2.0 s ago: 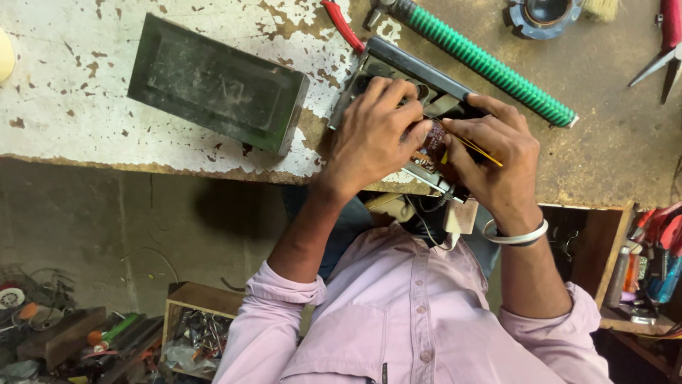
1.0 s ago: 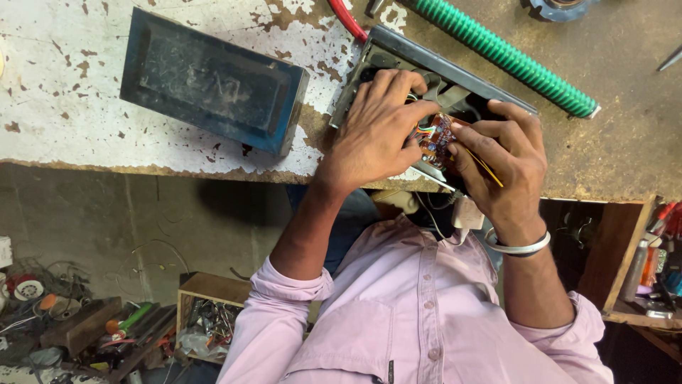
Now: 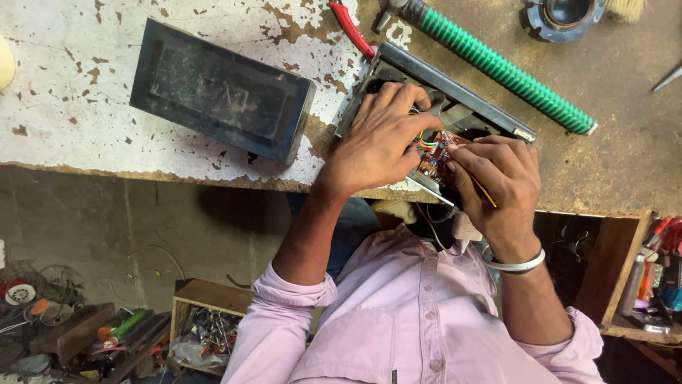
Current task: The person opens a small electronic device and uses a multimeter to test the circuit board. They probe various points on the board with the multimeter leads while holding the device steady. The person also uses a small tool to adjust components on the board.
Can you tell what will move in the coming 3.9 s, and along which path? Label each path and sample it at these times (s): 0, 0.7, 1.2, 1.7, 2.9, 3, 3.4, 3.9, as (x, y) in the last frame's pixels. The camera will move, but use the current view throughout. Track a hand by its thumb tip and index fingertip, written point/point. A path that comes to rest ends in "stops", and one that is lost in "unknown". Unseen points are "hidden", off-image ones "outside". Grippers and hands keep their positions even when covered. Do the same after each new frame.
yellow tweezers: (476, 182) (482, 174) (484, 187) (528, 180) (534, 181) (539, 181) (504, 154) (527, 145)
green and brown circuit board: (438, 155) (440, 161) (435, 167) (457, 160) (459, 154) (460, 149) (444, 148) (456, 157)
open metal device chassis: (434, 126) (436, 132) (428, 135) (438, 135) (445, 145) stops
left hand: (412, 149)/(435, 126) (408, 144)/(434, 132) (407, 139)/(429, 135) (419, 134)/(441, 123) (436, 142)/(434, 125) (436, 132)/(427, 118) (424, 122)/(419, 116) (428, 127)/(426, 105)
right hand: (451, 162)/(452, 148) (458, 160)/(458, 147) (456, 164)/(459, 159) (495, 196)/(510, 183) (494, 194)/(514, 191) (493, 195)/(515, 193) (445, 196)/(486, 172) (489, 163)/(513, 163)

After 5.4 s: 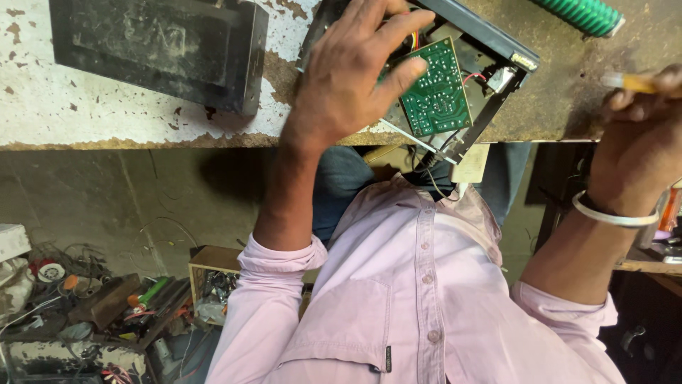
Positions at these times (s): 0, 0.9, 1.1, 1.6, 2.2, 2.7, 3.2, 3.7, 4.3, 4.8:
yellow tweezers: (635, 83) (508, 160) (496, 170) (485, 152) (486, 150) (491, 148) (508, 142) (499, 140) (509, 141) (573, 147)
green and brown circuit board: (433, 90) (446, 103) (443, 104) (441, 105) (441, 104) (442, 104) (442, 104) (444, 103) (443, 106) (444, 99)
left hand: (425, 73)/(423, 25) (456, 139)/(459, 41) (445, 140)/(462, 49) (436, 137)/(462, 49) (440, 138)/(459, 47) (442, 135)/(461, 47) (445, 132)/(466, 44) (444, 136)/(465, 47) (443, 138)/(466, 49) (456, 139)/(468, 28)
right hand: (677, 92)/(633, 99) (473, 141)/(482, 135) (462, 148)/(470, 138) (458, 132)/(463, 128) (457, 126)/(463, 119) (463, 129)/(470, 120) (484, 123)/(494, 108) (476, 122)/(484, 107) (482, 120)/(490, 107) (570, 136)/(564, 112)

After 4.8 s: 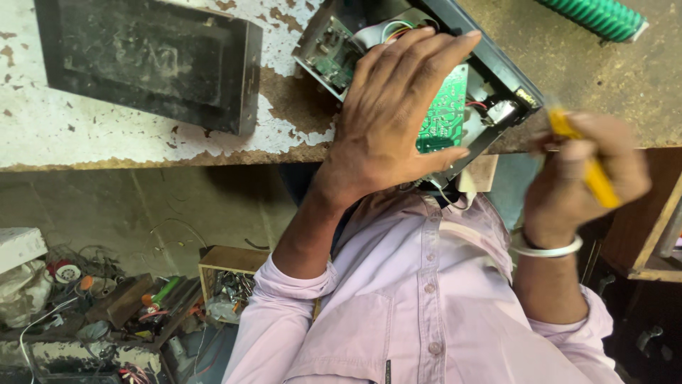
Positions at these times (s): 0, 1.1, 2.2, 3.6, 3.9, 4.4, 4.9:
yellow tweezers: (581, 155) outside outside stops
green and brown circuit board: (442, 109) (437, 125) stops
black metal device cover: (149, 62) (149, 62) (149, 62) (149, 62) (149, 62) (149, 62) (104, 86)
grey digital multimeter: hidden hidden hidden (439, 174) (328, 154) outside (277, 136)
left hand: (455, 150)/(461, 39) (301, 119)/(306, 114) (316, 110)/(321, 115) (394, 196)/(383, 90) (335, 158)/(321, 99) outside (306, 141)/(259, 86)
right hand: (576, 145)/(570, 120) (605, 73)/outside outside (441, 273)/(416, 241) (380, 220)/(392, 213) (625, 172)/(625, 154) outside

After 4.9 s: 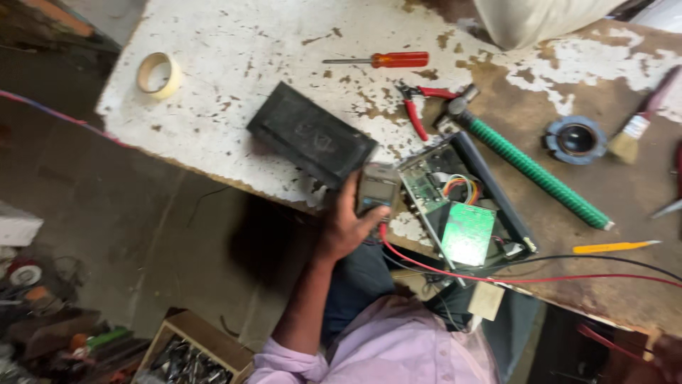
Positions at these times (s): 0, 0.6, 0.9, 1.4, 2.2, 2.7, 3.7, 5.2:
black metal device cover: (311, 137) (280, 98) stops
grey digital multimeter: (377, 194) (349, 151) (364, 150) stops
red multimeter probe: (607, 343) (631, 326) (521, 267) (616, 296) (573, 340) (503, 287) (536, 308) (523, 310)
black multimeter probe: hidden (606, 308) hidden hidden (493, 267) (445, 276) (438, 253) (440, 263)
left hand: (385, 207)/(369, 168) (362, 160)/(323, 123) (484, 295)/(485, 223) (467, 297)/(452, 292) (496, 320)/(495, 301) (456, 238)/(476, 214) (434, 240)/(487, 226) (459, 259)/(480, 220)
right hand: (660, 330)/(653, 331) outside/(677, 325) (516, 291)/(511, 272) (609, 294)/(627, 277) (559, 340)/(519, 331) (482, 290)/(487, 253) (504, 273)/(517, 253) (489, 264)/(497, 250)

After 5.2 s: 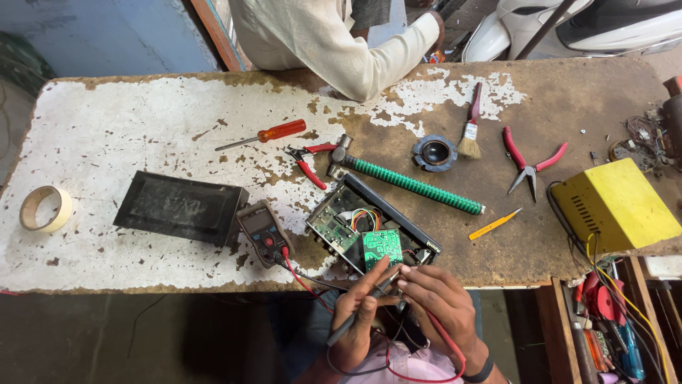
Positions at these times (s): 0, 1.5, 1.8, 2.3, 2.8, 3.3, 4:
grey digital multimeter: (264, 234) (264, 234) (270, 230) (284, 227) (277, 227) stops
red multimeter probe: (439, 325) (490, 284) (483, 276) (476, 273) (470, 262) (466, 254) (466, 270)
black multimeter probe: (360, 309) (269, 312) (253, 273) (266, 259) (265, 265) stops
left hand: (370, 300)/(384, 259) (268, 279)/(280, 250) (246, 243)/(245, 235) (285, 240)/(264, 221) stops
right hand: (402, 295)/(402, 280) (462, 253)/(466, 248) (460, 246)/(463, 242) (456, 244)/(459, 240) (453, 235)/(457, 231) (452, 230)/(457, 228) (449, 242)/(456, 238)

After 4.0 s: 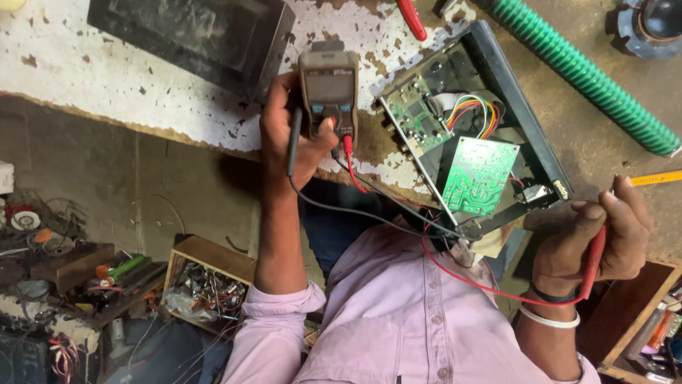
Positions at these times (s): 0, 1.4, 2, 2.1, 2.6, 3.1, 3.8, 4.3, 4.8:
red multimeter probe: (596, 254) (588, 260) (584, 261) (582, 261) (588, 269) (507, 215) (499, 213) (509, 228) (502, 216)
black multimeter probe: (294, 141) (390, 226) (434, 209) (447, 204) (434, 200) (436, 201) (441, 202) stops
left hand: (337, 121)/(314, 75) (410, 203)/(399, 186) (429, 189)/(424, 166) (430, 188)/(429, 164) (419, 166)/(421, 153) (420, 165)/(423, 152) (424, 164)/(424, 151) stops
right hand: (597, 206)/(607, 198) (588, 210)/(599, 202) (584, 209)/(595, 201) (582, 209)/(593, 200) (599, 252)/(569, 205) (484, 192)/(498, 184) (480, 181)/(490, 180) (489, 194)/(500, 185) (481, 189)/(492, 177)

